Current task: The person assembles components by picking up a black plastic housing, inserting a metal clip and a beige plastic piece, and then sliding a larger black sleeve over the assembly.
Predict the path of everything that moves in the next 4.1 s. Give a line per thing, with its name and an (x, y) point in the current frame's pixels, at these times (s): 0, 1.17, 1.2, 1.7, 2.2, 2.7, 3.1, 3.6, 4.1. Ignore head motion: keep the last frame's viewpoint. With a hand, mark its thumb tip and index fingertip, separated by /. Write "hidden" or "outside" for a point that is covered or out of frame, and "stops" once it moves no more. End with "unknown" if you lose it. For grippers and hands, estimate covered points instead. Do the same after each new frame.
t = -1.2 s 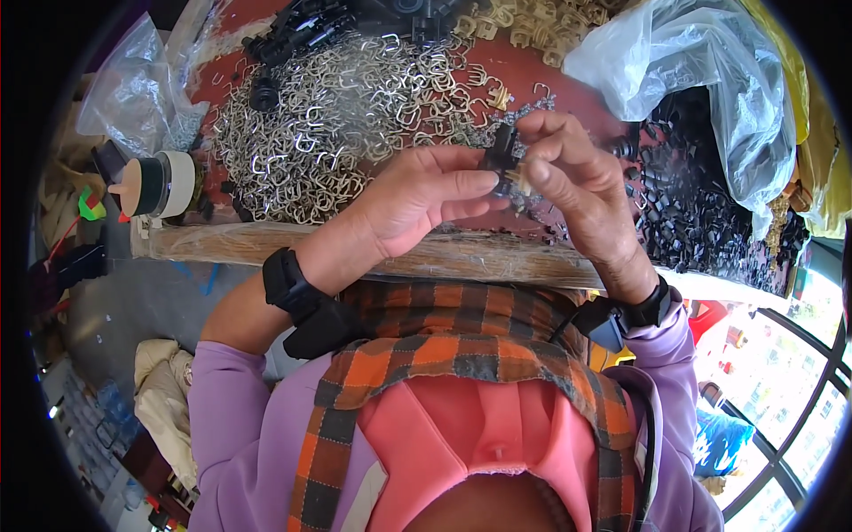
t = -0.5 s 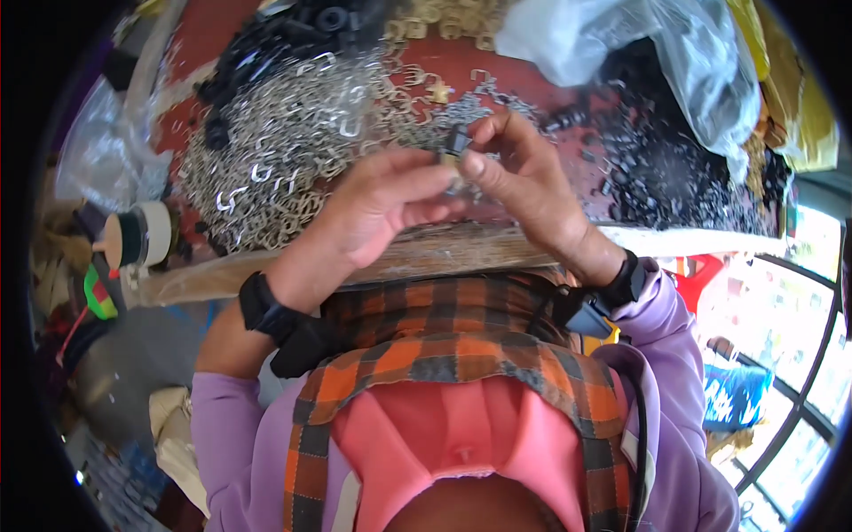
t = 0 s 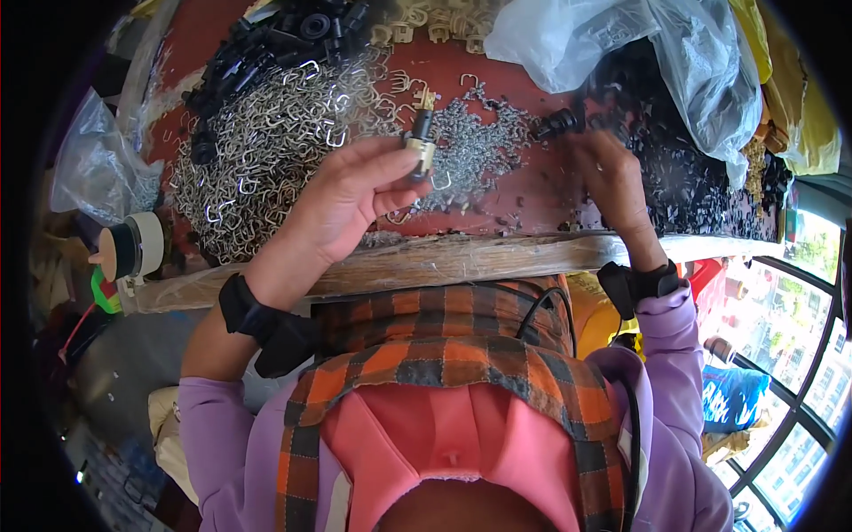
black plastic housing with beige insert: (421, 142) (468, 163) (468, 162) (463, 155) (477, 180) (437, 152) (413, 134) (405, 140) (421, 147)
black electric screwdriver: hidden hidden hidden hidden hidden hidden (622, 65) (628, 86) (601, 114)
left hand: (403, 151)/(419, 148) (463, 183)/(473, 174) (462, 182)/(471, 173) (451, 167)/(466, 160) (457, 176)/(480, 176) (424, 157)/(445, 160) (396, 145)/(411, 136) (382, 150)/(400, 139) (398, 152)/(414, 144)
right hand: (582, 155)/(579, 142) (500, 169)/(491, 157) (496, 167)/(488, 154) (483, 184)/(476, 160) (481, 193)/(486, 156) (598, 106)/(603, 92) (613, 62)/(633, 52) (660, 127)/(666, 107) (626, 128)/(620, 89)

